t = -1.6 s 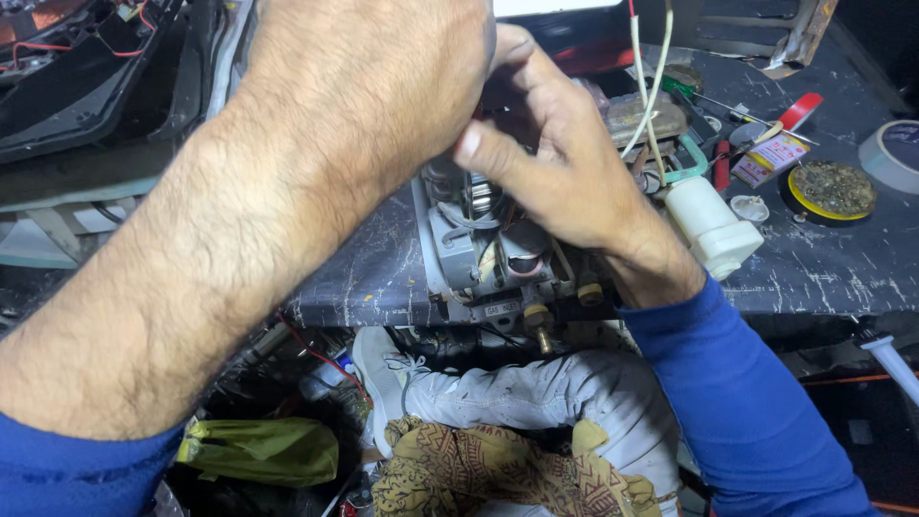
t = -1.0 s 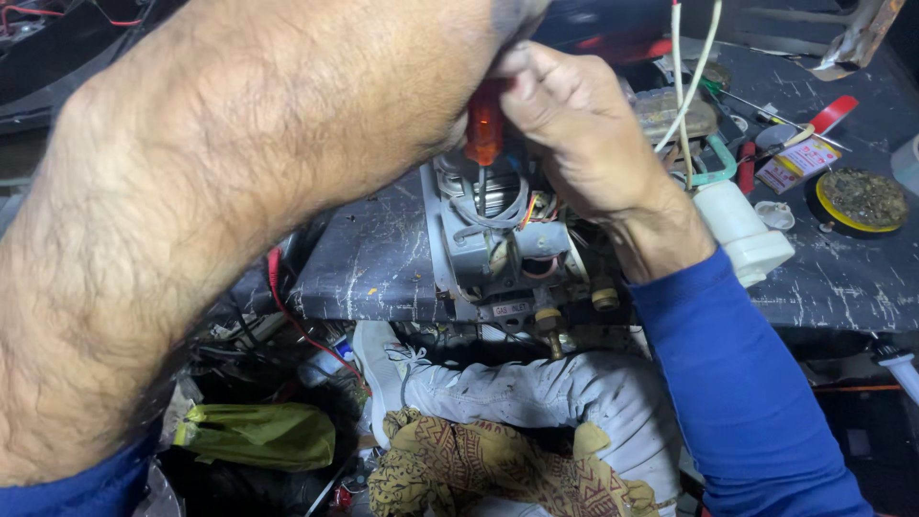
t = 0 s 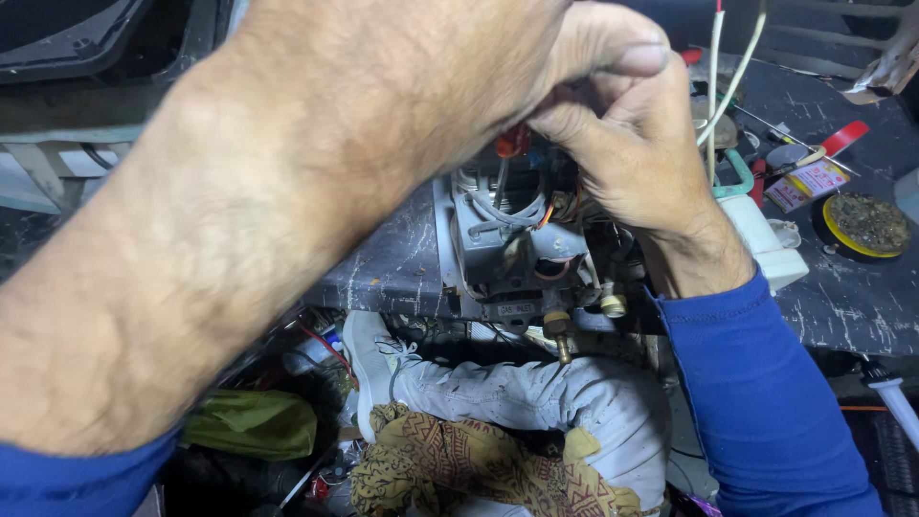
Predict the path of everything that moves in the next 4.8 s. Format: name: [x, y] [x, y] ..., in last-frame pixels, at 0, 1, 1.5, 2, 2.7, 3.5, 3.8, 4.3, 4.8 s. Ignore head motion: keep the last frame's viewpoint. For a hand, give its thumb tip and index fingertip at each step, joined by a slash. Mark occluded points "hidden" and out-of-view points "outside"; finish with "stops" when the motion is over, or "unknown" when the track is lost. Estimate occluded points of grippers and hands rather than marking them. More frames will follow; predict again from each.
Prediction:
red-handled screwdriver: [511, 141] [536, 160] [543, 166] [578, 92] [810, 78] [838, 193] [883, 270] [723, 170] [645, 174]
right hand: [513, 108]/[506, 72] [591, 182]/[584, 144] [515, 177]/[533, 136] [540, 149]/[543, 86] [750, 136]/[798, 92] outside outside [773, 173]/[742, 176] [577, 178]/[591, 144]

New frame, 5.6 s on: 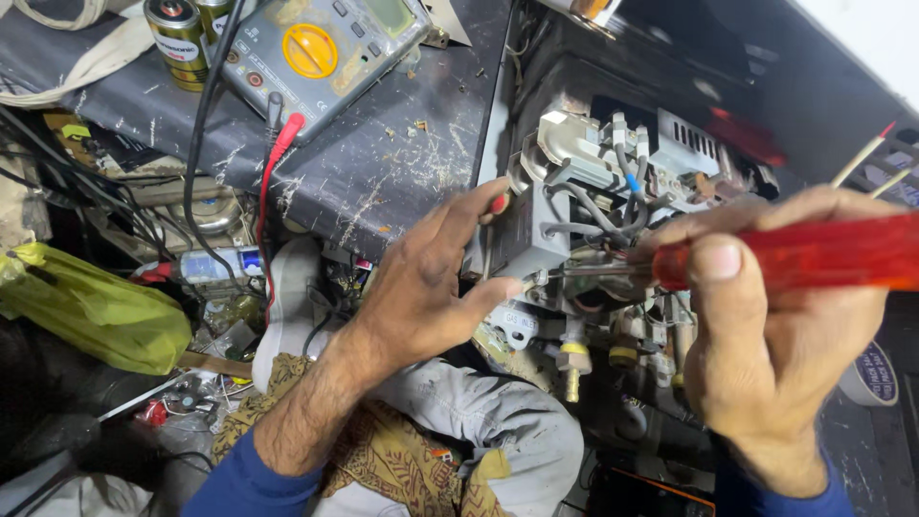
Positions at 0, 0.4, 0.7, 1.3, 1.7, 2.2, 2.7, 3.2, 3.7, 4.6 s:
red-handled screwdriver: [761, 258] [787, 288] [774, 227] [721, 144] [731, 150] [636, 198] [693, 155] [642, 199] [649, 163] [669, 188]
left hand: [517, 289]/[499, 178] [515, 282]/[492, 177] [515, 281]/[485, 174] [612, 224]/[615, 178] [621, 212]/[609, 203] [621, 232]/[616, 144] [634, 219]/[653, 180] [632, 250]/[654, 212] [649, 224]/[641, 179] [652, 213]/[674, 169]
right hand: [736, 248]/[757, 244] [752, 277]/[779, 274] [737, 213]/[768, 201] [635, 157]/[676, 138] [880, 106]/[790, 95] [857, 99]/[760, 140] [917, 101]/[782, 135] [875, 82]/[775, 116] [822, 153]/[760, 171] outside/[853, 3]

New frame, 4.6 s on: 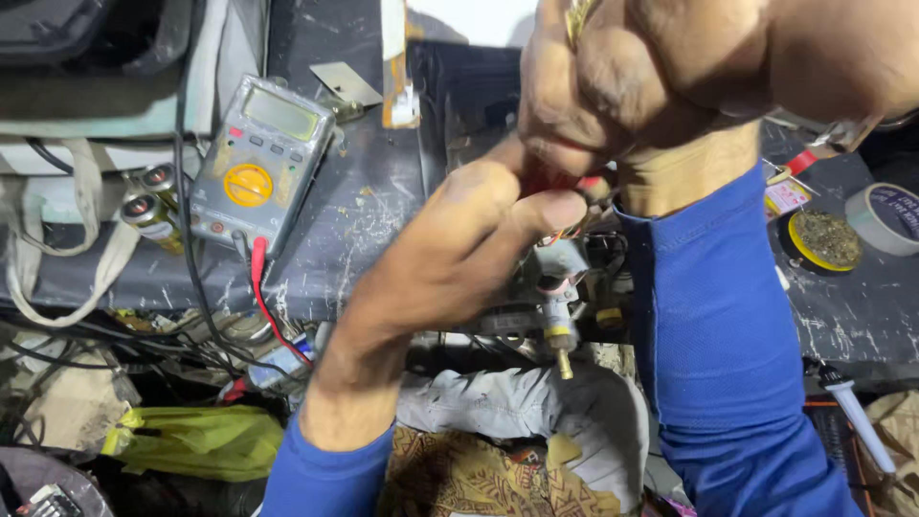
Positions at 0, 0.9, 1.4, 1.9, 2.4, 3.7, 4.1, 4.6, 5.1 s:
red-handled screwdriver: [549, 178] [505, 180] [523, 167] [546, 149] [554, 153] [599, 156] [595, 158] [694, 188] [701, 184]
grey ignition module box: hidden hidden hidden hidden hidden [476, 237] [474, 232] [489, 237] [494, 241]
left hand: [571, 190]/[573, 144] [472, 224]/[470, 194] [549, 185]/[527, 166] [592, 197]/[551, 144] [576, 200]/[529, 160] [498, 286]/[467, 201] [500, 282]/[470, 208] [500, 287]/[473, 200] [498, 302]/[465, 212]
right hand: outside/[566, 10] [386, 84]/[476, 137] [310, 61]/[444, 147] outside/[554, 72] [642, 133]/[652, 125] [526, 213]/[570, 150] [534, 212]/[559, 177] [595, 211]/[711, 122] [646, 196]/[698, 160]

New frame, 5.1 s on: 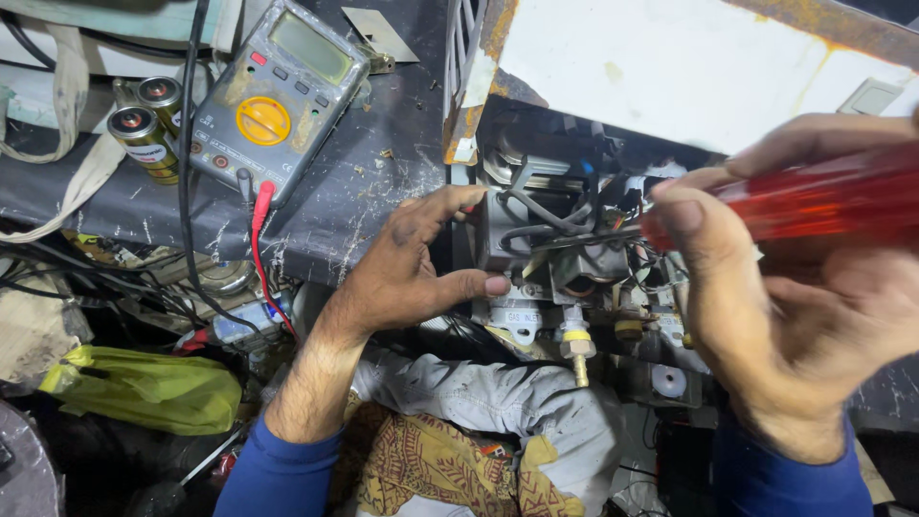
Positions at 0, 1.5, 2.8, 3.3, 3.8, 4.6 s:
red-handled screwdriver: [761, 208] [679, 186] [655, 156] [627, 167] [609, 173] [636, 160]
grey ignition module box: [508, 230] [509, 227] [497, 219] [517, 204] [506, 213] [476, 214]
left hand: [501, 294]/[483, 195] [518, 284]/[498, 176] [507, 271]/[497, 185] [535, 257]/[503, 175] [525, 281]/[502, 186] [501, 269]/[483, 170]
right hand: [696, 211]/[764, 182] [801, 133]/[812, 46] [832, 162]/[820, 99] unknown

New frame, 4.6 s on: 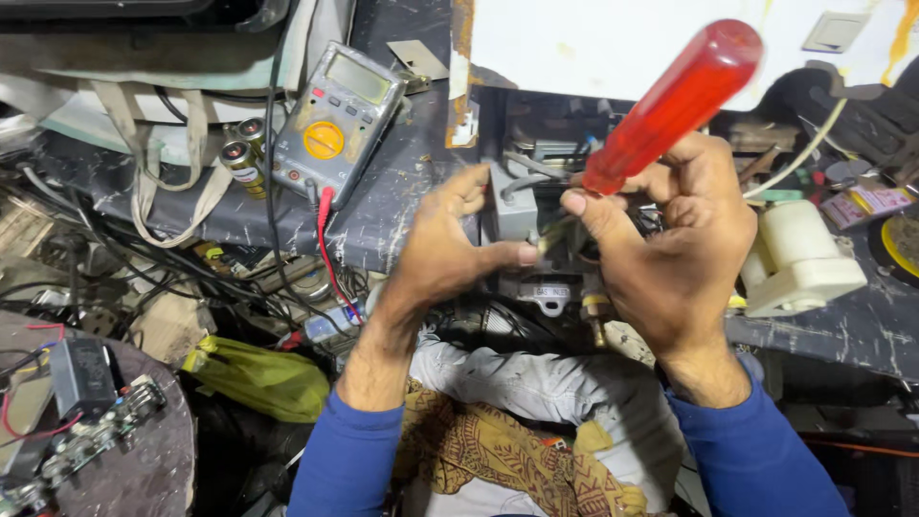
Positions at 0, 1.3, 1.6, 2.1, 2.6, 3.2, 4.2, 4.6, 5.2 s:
red-handled screwdriver: [646, 132] [564, 238] [574, 222] [561, 261] [610, 307] outside outside outside outside
grey ignition module box: [513, 205] [516, 143] [528, 142] [537, 140] [550, 159] [507, 192] [505, 217] [504, 227] hidden
rusty white water heater cover: [675, 36] [675, 36] [675, 36] [675, 36] [675, 36] [675, 36] [675, 36] [682, 9] [595, 53]
left hand: [537, 254]/[517, 165] [515, 162]/[503, 131] [511, 129]/[511, 127] [541, 162]/[536, 133] [562, 184]/[537, 150] [530, 239]/[473, 182] [568, 222]/[549, 185] [514, 100]/outside [537, 241]/[553, 204]
right hand: [579, 191]/[637, 144] [582, 233]/[582, 194] [594, 237]/[587, 193] [594, 240]/[583, 214] [611, 288]/[562, 253] [819, 133]/[813, 120] outside outside [833, 115]/outside

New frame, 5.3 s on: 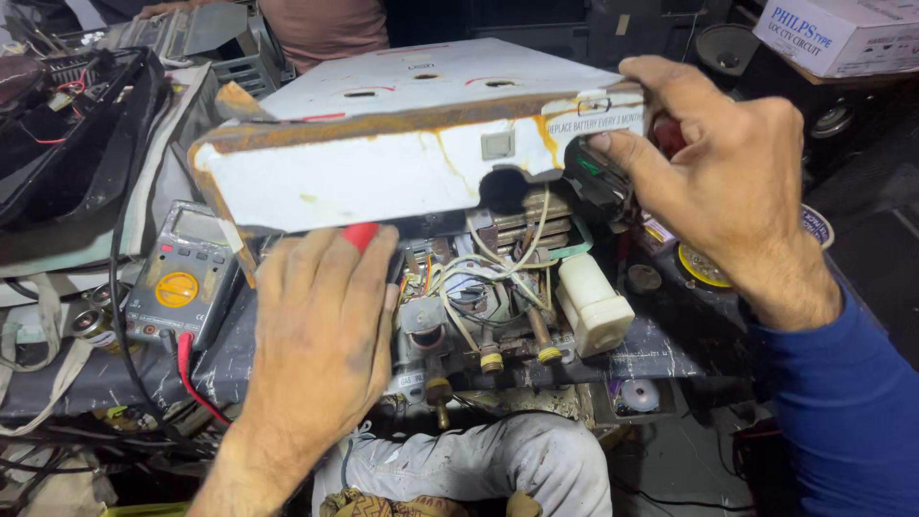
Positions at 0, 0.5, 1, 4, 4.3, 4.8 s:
red-handled screwdriver: [668, 136] [691, 38] [698, 32] [614, 252] stops
rusty white water heater cover: [424, 136] [419, 70] [435, 66] [454, 71] [447, 118] [448, 118]
left hand: [399, 308]/[392, 255] [483, 154]/[466, 122] [475, 141]/[476, 95] [394, 133]/[425, 37] [409, 165]/[435, 83] [422, 185]/[465, 72]
right hand: [605, 133]/[639, 64] [633, 69]/[664, 31] [634, 66]/[661, 14] [501, 123]/[494, 129] [504, 105]/[484, 89] [490, 156]/[485, 103]

